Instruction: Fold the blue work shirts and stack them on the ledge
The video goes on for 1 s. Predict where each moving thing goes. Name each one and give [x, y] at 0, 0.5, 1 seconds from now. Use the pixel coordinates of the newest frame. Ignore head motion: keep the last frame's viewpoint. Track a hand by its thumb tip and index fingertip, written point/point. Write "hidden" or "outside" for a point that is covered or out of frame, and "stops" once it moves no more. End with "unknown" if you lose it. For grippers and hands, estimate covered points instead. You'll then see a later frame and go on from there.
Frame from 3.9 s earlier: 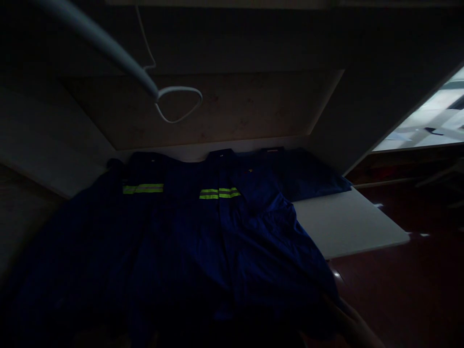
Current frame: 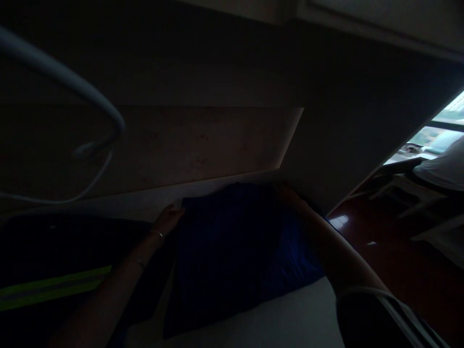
right hand: [272, 193]/[270, 186] [260, 192]/[258, 189] [251, 182]/[252, 180]

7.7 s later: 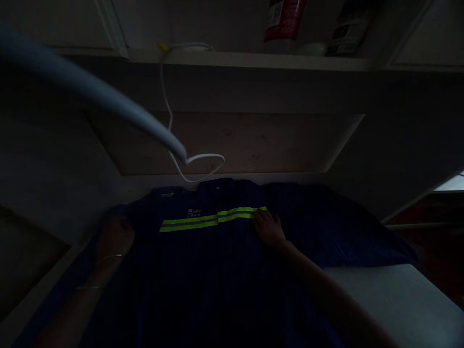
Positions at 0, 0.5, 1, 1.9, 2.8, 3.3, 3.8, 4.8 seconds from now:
dark blue work shirt with reflective stripes: [218, 276] [220, 259] [221, 273] [221, 292] [218, 276] [220, 276] [219, 270] [225, 266]
left hand: [131, 222]/[130, 221] [166, 222]/[170, 215] unknown
right hand: [254, 221]/[253, 213] [274, 199]/[273, 192] [276, 200]/[280, 194] [243, 270]/[241, 249] [243, 321]/[237, 298] unknown

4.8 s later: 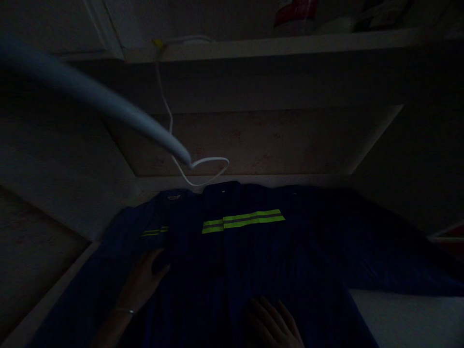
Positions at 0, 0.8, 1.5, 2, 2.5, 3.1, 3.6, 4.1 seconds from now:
dark blue work shirt with reflective stripes: [232, 276] [229, 277] [235, 277] [238, 274] [238, 273] [229, 268] [232, 300] [234, 308]
left hand: [169, 265]/[165, 251] [174, 220]/[174, 213] [187, 228]/[186, 216] [187, 227]/[186, 216] [187, 227]/[186, 216] [187, 227]/[186, 216] [195, 234]/[192, 219] [216, 258]/[212, 242]
right hand: [250, 342]/[245, 315] [251, 343]/[246, 313] [292, 301]/[281, 285] unknown

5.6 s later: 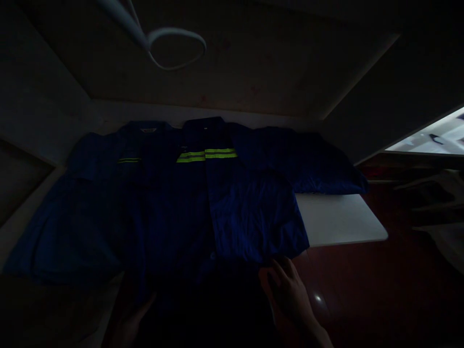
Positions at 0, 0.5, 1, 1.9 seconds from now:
right hand: [272, 274]/[266, 261] [260, 282]/[256, 281] [229, 283]/[219, 274] [219, 263]/[220, 265]

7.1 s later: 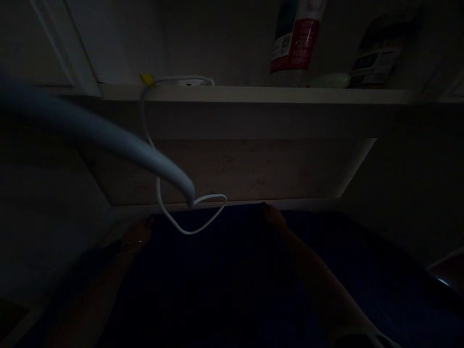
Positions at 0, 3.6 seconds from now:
dark blue work shirt with reflective stripes: [214, 276] outside
left hand: [156, 218]/[151, 218] [161, 306]/[156, 309]
right hand: [263, 207]/[265, 209] [304, 270]/[306, 262]

